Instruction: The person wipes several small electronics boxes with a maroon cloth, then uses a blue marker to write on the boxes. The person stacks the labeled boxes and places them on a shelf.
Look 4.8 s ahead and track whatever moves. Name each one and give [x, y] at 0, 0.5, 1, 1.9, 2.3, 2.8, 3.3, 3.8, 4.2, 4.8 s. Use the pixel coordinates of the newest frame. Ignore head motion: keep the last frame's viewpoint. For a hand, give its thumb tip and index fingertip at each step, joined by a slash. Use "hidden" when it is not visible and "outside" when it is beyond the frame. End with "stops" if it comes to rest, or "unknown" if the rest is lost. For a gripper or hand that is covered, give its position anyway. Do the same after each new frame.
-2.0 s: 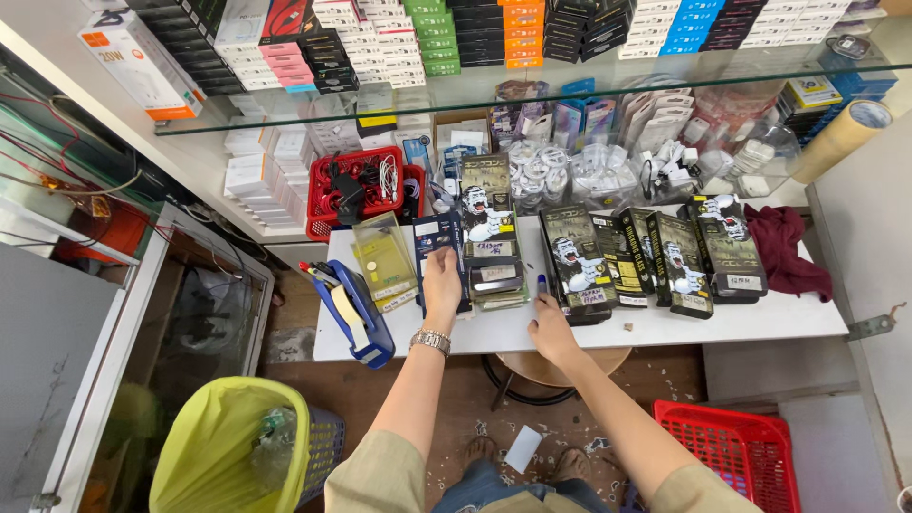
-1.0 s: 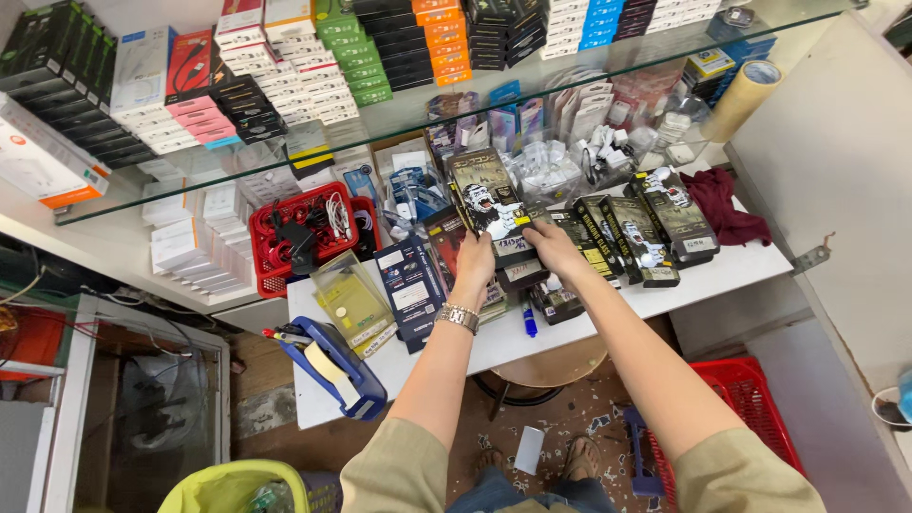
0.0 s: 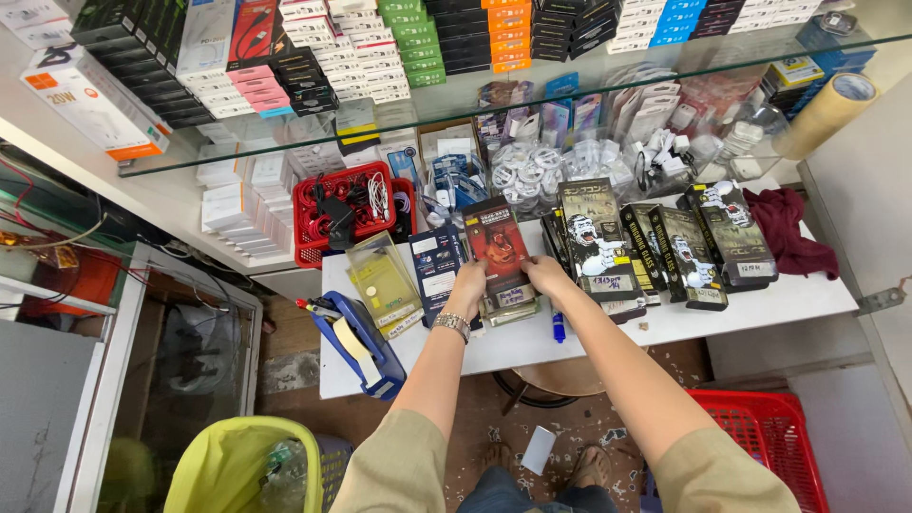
stack of boxes with red-and-black cover: [497, 245] [517, 214] [595, 211] [573, 215] stops
green-edged clear case box: hidden [518, 277] [518, 277] [495, 258] [499, 261] [490, 250] [466, 218] [520, 187] [498, 267] [499, 330]
pink-edged box with white case: hidden hidden hidden hidden hidden hidden hidden [435, 236] [426, 251] [455, 244]
left hand: [486, 262]/[491, 266] [513, 236]/[503, 233] [577, 236]/[566, 224] [479, 266]/[483, 276] [493, 266]/[498, 275] [473, 257]/[480, 276] [452, 209]/[467, 219] [414, 226]/[429, 227] [404, 242]/[423, 244] [422, 230]/[427, 250]
right hand: [522, 261]/[521, 267] [543, 232]/[552, 220] [621, 242]/[629, 223] [520, 267]/[535, 268] [522, 271]/[526, 281] [506, 262]/[523, 266] [501, 221]/[511, 225] [560, 183]/[567, 178] [524, 263]/[531, 254] [474, 243]/[480, 237]

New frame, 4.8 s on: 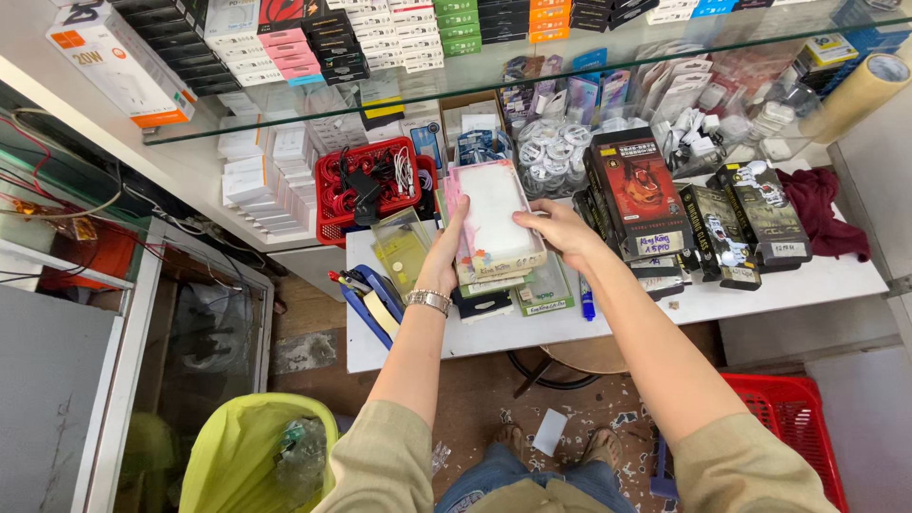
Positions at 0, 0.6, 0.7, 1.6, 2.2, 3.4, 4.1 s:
pink-edged box with white case: [496, 217] [543, 250] [540, 259] [544, 296] [544, 296] [544, 296] hidden
pink-edged box with grey case: hidden [445, 235] [451, 236] [530, 249] [540, 285] [540, 285] hidden
green case boxes with black round logo: hidden hidden hidden [439, 247] [508, 220] [521, 216] [537, 269]
left hand: [461, 203]/[458, 226] [408, 217]/[423, 223] [411, 216]/[434, 221] [401, 227]/[411, 238] [466, 205]/[478, 212] [483, 220]/[489, 215] [526, 261]/[518, 277]
right hand: [514, 217]/[517, 212] [561, 248]/[568, 236] [558, 257]/[562, 248] [549, 248]/[553, 242] [527, 219]/[523, 207] [544, 215]/[536, 201] [555, 255]/[556, 266]

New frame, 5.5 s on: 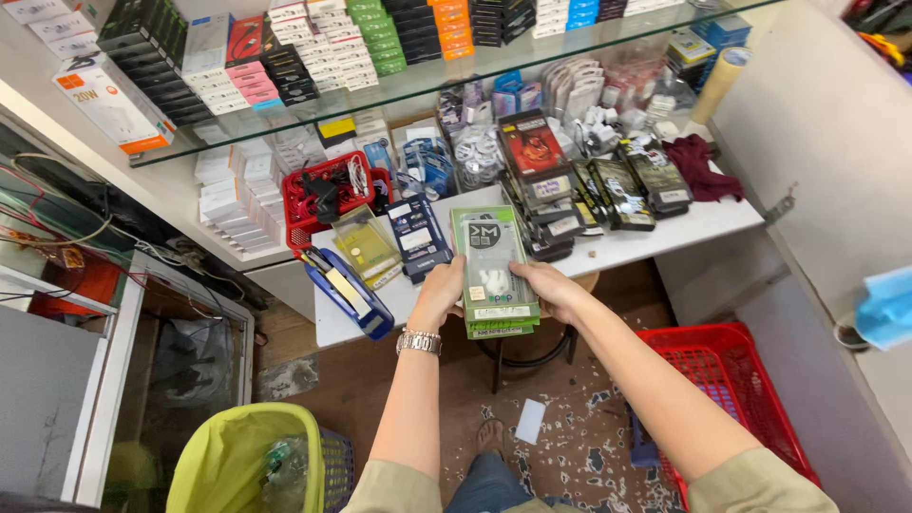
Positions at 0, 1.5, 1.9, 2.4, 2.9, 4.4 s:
green case boxes with black round logo: [493, 268] outside outside outside outside outside
left hand: [460, 255]/[468, 276] outside outside outside outside outside
right hand: [514, 266]/[504, 275] outside outside outside outside outside

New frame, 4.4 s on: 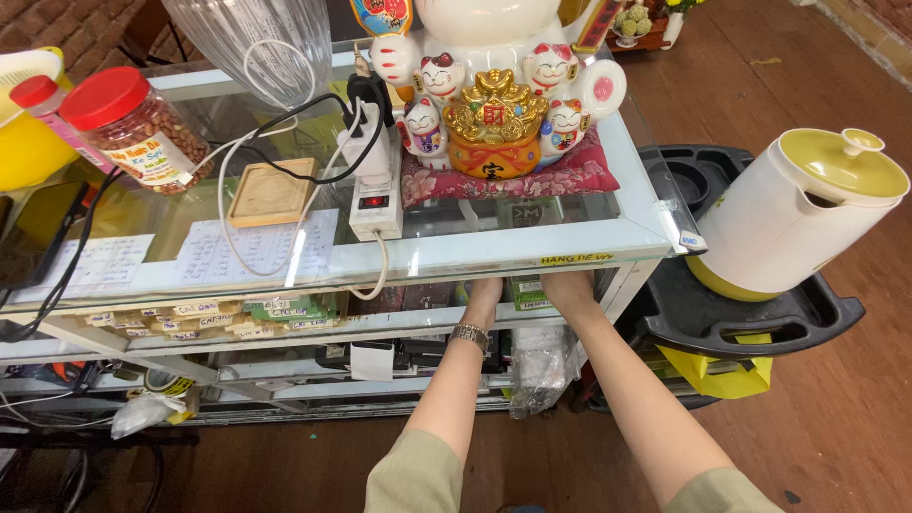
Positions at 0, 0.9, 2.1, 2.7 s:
green case boxes with black round logo: [530, 256] [549, 273] [549, 273] hidden
left hand: [499, 256]/[498, 253] [522, 449]/[528, 432] outside unknown
right hand: [545, 258]/[547, 242] [536, 459]/[537, 423] outside unknown

